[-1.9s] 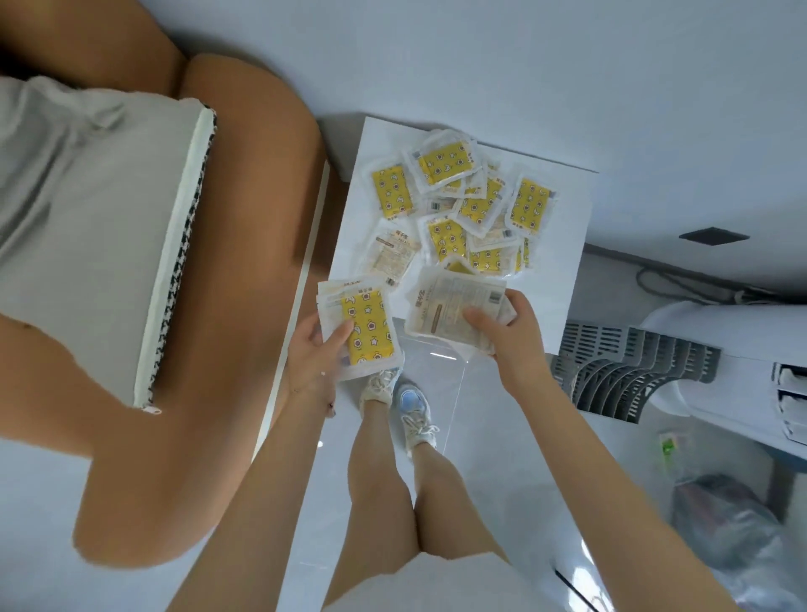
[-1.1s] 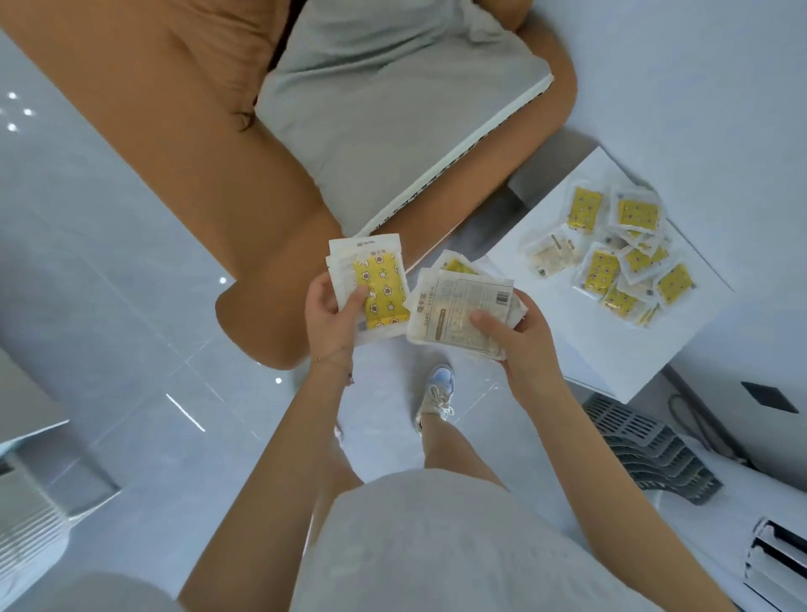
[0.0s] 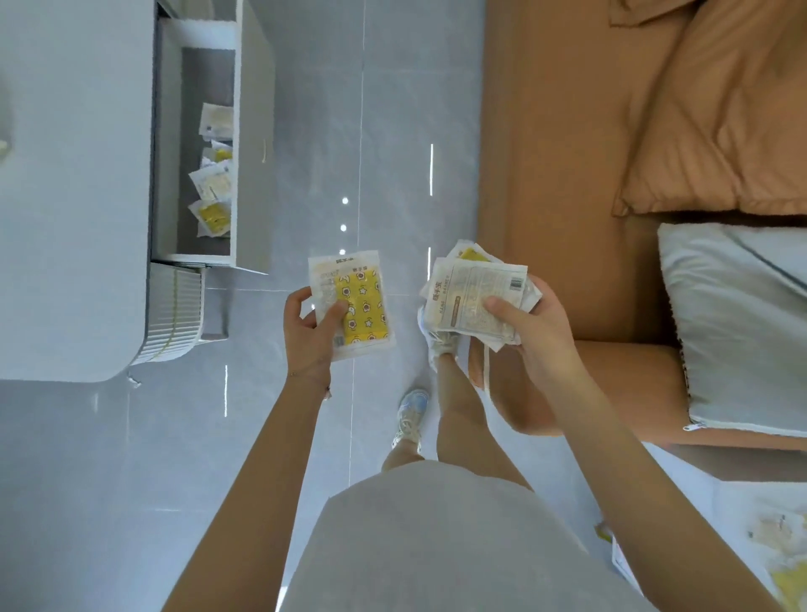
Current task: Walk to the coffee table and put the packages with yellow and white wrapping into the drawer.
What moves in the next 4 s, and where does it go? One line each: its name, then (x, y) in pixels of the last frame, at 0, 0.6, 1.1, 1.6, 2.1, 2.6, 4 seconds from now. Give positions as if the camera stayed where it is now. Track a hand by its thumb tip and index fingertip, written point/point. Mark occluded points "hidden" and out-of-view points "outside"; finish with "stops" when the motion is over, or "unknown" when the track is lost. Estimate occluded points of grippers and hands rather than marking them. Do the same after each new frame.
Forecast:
bunch of yellow and white packets: (353, 304) (278, 146) (174, 48) (136, 74) (194, 170) (208, 194) (79, 118)
bunch of white-backed yellow packets: (479, 298) (375, 82) outside outside (181, 94) (214, 130) (67, 36)
left hand: (342, 299)/(318, 291) (266, 145)/(243, 148) (163, 50)/(148, 64) (133, 82)/(126, 98) (192, 177)/(191, 187) (204, 200)/(205, 211) (138, 119)/(123, 180)
right hand: (486, 304)/(495, 281) (387, 90)/(398, 72) outside outside (191, 95)/(185, 90) (214, 129)/(222, 122) (139, 99)/(88, 110)

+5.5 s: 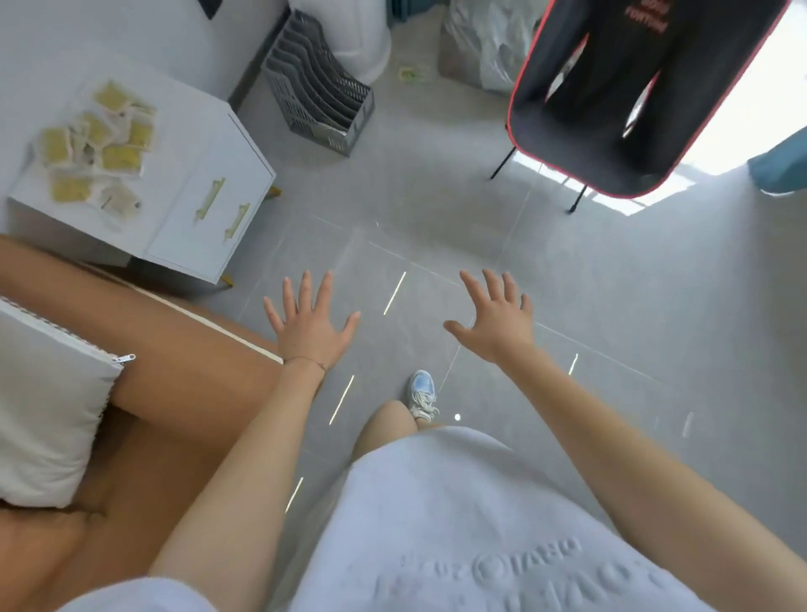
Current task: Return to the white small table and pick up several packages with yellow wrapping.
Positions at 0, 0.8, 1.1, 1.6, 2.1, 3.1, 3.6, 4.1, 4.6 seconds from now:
bunch of yellow patterned packets: (56, 145) (56, 145) (56, 145) (56, 145) (56, 145) (60, 148) (55, 148) (53, 175) (56, 173)
bunch of yellow patterned packets: (113, 97) (113, 97) (113, 97) (113, 97) (113, 97) (104, 102) (109, 102) (92, 91) (79, 116)
left hand: (354, 311)/(327, 270) (194, 192)/(155, 168) (144, 172)/(103, 156) (81, 127)/(45, 129) (82, 159)/(51, 164) (45, 151)/(23, 173) (48, 168)/(41, 166) (43, 191)/(39, 189) (55, 188)/(43, 186)
right hand: (447, 318)/(467, 269) (263, 160)/(264, 117) (200, 126)/(198, 86) (122, 99)/(102, 70) (113, 115)/(93, 88) (109, 106)/(113, 82) (114, 106)/(117, 95) (100, 94)/(97, 91) (85, 111)/(85, 109)

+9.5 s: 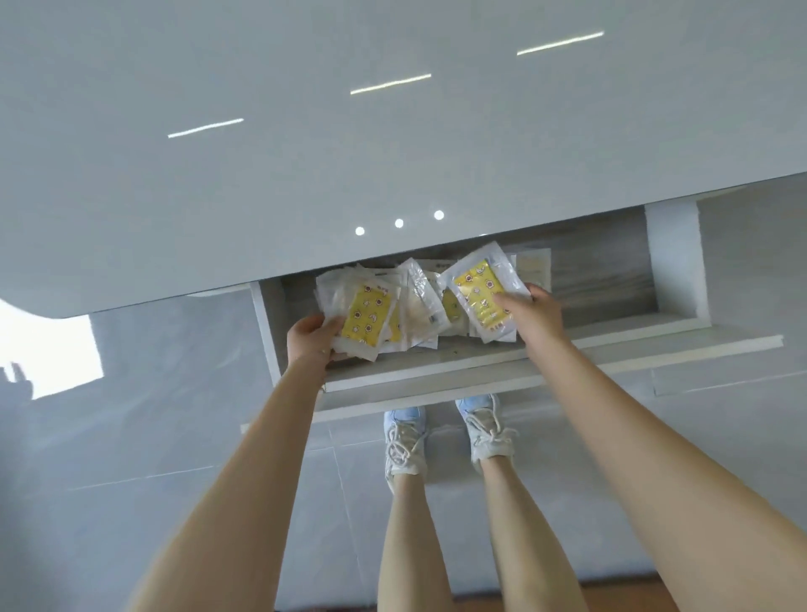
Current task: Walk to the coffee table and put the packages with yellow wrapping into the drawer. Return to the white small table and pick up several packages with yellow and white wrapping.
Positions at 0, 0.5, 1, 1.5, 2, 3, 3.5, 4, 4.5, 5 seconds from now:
bunch of yellow patterned packets: (485, 293) (478, 298) (472, 338) hidden hidden hidden hidden hidden hidden hidden
left hand: (342, 317)/(332, 311) (337, 318)/(311, 301) (335, 432)/(271, 359) outside outside outside outside outside outside outside
right hand: (490, 296)/(499, 293) (488, 304)/(517, 282) (448, 394)/(469, 293) outside/(157, 501) outside outside outside outside outside outside

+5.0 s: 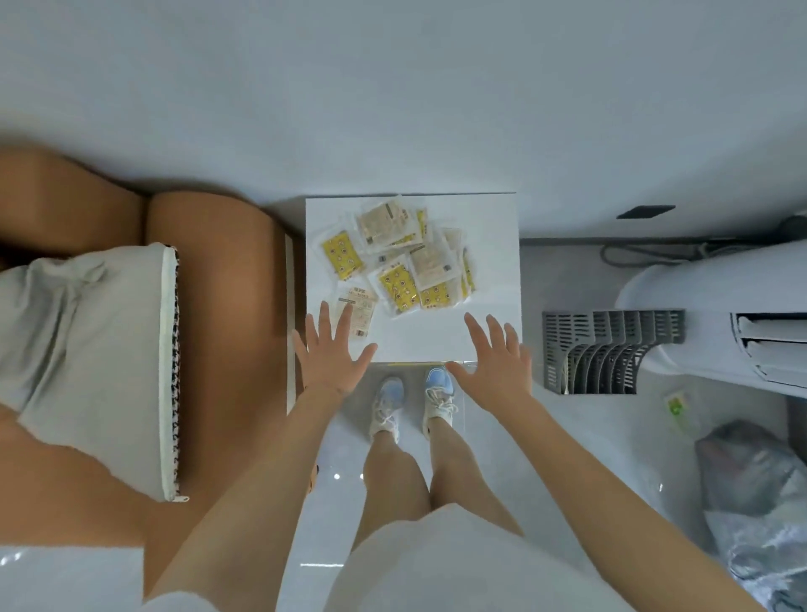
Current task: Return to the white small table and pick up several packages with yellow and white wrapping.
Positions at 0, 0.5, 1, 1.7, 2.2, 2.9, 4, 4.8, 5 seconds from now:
bunch of yellow and white packets: (342, 254) (342, 254) (341, 247) (310, 268) (327, 307) (350, 313) (345, 307) (293, 385) (265, 446)
bunch of white-backed yellow packets: (432, 264) (432, 264) (432, 264) (439, 259) (453, 271) (440, 293) (434, 292) (394, 353) (363, 390)
left hand: (372, 341)/(348, 302) (367, 291)/(340, 263) (358, 249)/(323, 225) (326, 275)/(306, 268) (336, 304)/(329, 309) (345, 313)/(339, 311) (343, 308)/(338, 308) (289, 394)/(277, 381) (263, 458)/(249, 447)
right hand: (451, 357)/(473, 310) (439, 293)/(470, 265) (435, 275)/(478, 252) (447, 270)/(465, 260) (464, 289)/(471, 277) (457, 293)/(454, 292) (446, 296)/(450, 301) (404, 356)/(411, 322) (377, 388)/(368, 375)

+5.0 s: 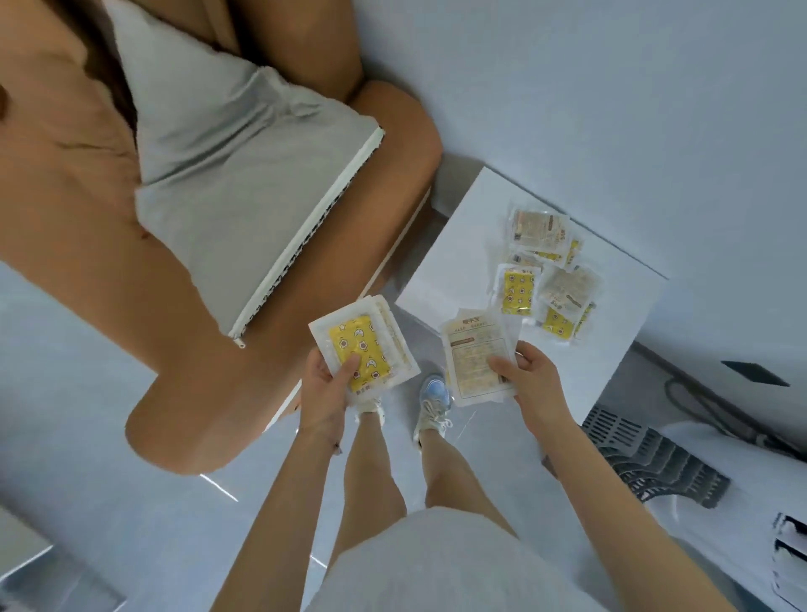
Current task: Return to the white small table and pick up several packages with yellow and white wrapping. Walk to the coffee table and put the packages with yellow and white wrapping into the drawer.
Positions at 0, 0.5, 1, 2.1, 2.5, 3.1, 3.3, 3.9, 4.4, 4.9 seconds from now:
bunch of yellow and white packets: (363, 348) (159, 455) outside outside outside outside outside outside stops
bunch of white-backed yellow packets: (479, 357) (264, 441) outside outside outside outside outside outside outside hidden
left hand: (358, 356)/(344, 340) (130, 478)/(105, 474) outside outside outside outside outside outside outside outside
right hand: (490, 364)/(489, 347) (275, 443)/(269, 424) outside outside outside outside outside outside outside outside

